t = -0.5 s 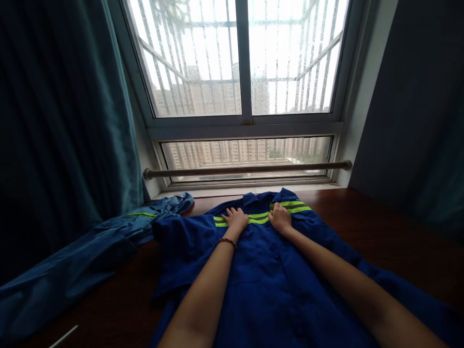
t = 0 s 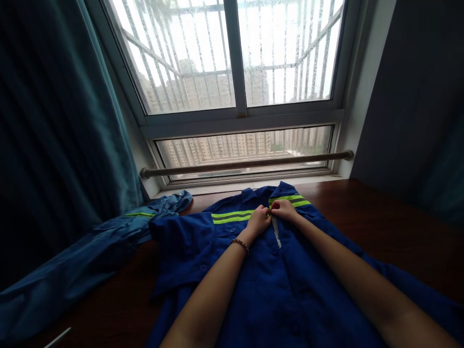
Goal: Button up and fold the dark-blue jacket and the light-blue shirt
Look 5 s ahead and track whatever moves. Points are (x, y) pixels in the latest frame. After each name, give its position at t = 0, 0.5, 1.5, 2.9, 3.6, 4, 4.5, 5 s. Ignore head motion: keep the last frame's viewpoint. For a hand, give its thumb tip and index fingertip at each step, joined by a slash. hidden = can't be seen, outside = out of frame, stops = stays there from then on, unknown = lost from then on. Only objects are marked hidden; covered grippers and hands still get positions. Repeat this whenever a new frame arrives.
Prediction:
dark-blue jacket with yellow stripes: (279, 271) (279, 274) (273, 275) stops
left hand: (272, 216)/(271, 217) (267, 224)/(265, 220) (264, 218)/(261, 217) (266, 215)/(263, 215) (265, 212)/(262, 215) (264, 213)/(259, 214) (267, 217)/(260, 210) (266, 220)/(261, 209)
right hand: (273, 212)/(272, 210) (274, 206)/(271, 204) (269, 218)/(261, 214) (269, 216)/(263, 217) (270, 214)/(267, 214) (270, 215)/(268, 213) (269, 215)/(271, 209) (264, 222)/(267, 221)

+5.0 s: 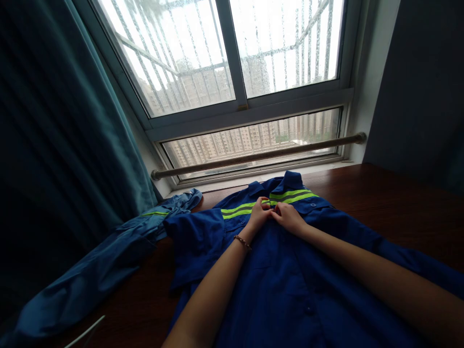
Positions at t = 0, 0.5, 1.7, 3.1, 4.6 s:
dark-blue jacket with yellow stripes: (285, 266) (283, 256) (285, 262) (285, 255) (284, 256)
left hand: (275, 211)/(269, 201) (273, 205)/(271, 196) (280, 234)/(279, 232) (277, 211)/(273, 213) (273, 207)/(270, 198)
right hand: (273, 213)/(276, 212) (283, 225)/(282, 224) (288, 229)/(282, 228) (277, 215)/(280, 213) (283, 240)/(286, 235)

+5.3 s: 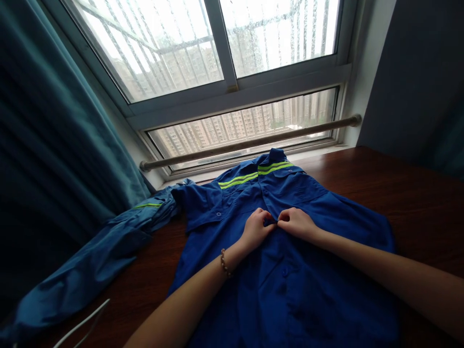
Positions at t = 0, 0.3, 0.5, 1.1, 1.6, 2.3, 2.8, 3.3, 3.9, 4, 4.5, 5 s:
dark-blue jacket with yellow stripes: (277, 242) (276, 241) (276, 241) (277, 242) (277, 243) (278, 242) (276, 242) (277, 242) (278, 242) (276, 240) (269, 224) (272, 223)
left hand: (275, 226)/(274, 222) (272, 223)/(272, 222) (273, 222)/(270, 221) (272, 219)/(270, 219) (274, 219)/(266, 217) (275, 225)/(266, 216) (273, 229)/(268, 215) (280, 222)/(270, 230) (280, 226)/(275, 229) (278, 225)/(272, 229) (268, 206)/(261, 210) (271, 213)/(269, 219)
right hand: (280, 222)/(278, 225) (280, 217)/(273, 219) (278, 218)/(271, 219) (275, 224)/(276, 221) (275, 224)/(276, 219) (276, 218)/(277, 220) (276, 214)/(278, 217) (275, 215)/(277, 217) (279, 208)/(279, 210) (279, 208)/(279, 210) (264, 241)/(273, 238) (275, 212)/(286, 222)

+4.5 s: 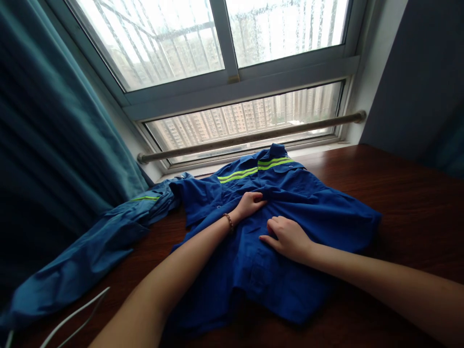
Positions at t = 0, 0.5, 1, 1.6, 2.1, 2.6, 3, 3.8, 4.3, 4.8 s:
left hand: (267, 202)/(260, 206) (269, 209)/(268, 215) (272, 226)/(277, 231) (273, 235)/(270, 234) (263, 217)/(260, 215) (275, 210)/(273, 209) (272, 213)/(266, 216) (271, 217)/(266, 211) (273, 222)/(267, 211) (269, 218)/(263, 208)
right hand: (262, 237)/(271, 235) (274, 209)/(285, 219) (277, 244)/(280, 233) (279, 227)/(279, 226) (274, 211)/(267, 212) (275, 207)/(274, 209) (273, 219)/(274, 218) (272, 213)/(278, 223) (270, 210)/(278, 221) (257, 261)/(272, 252)

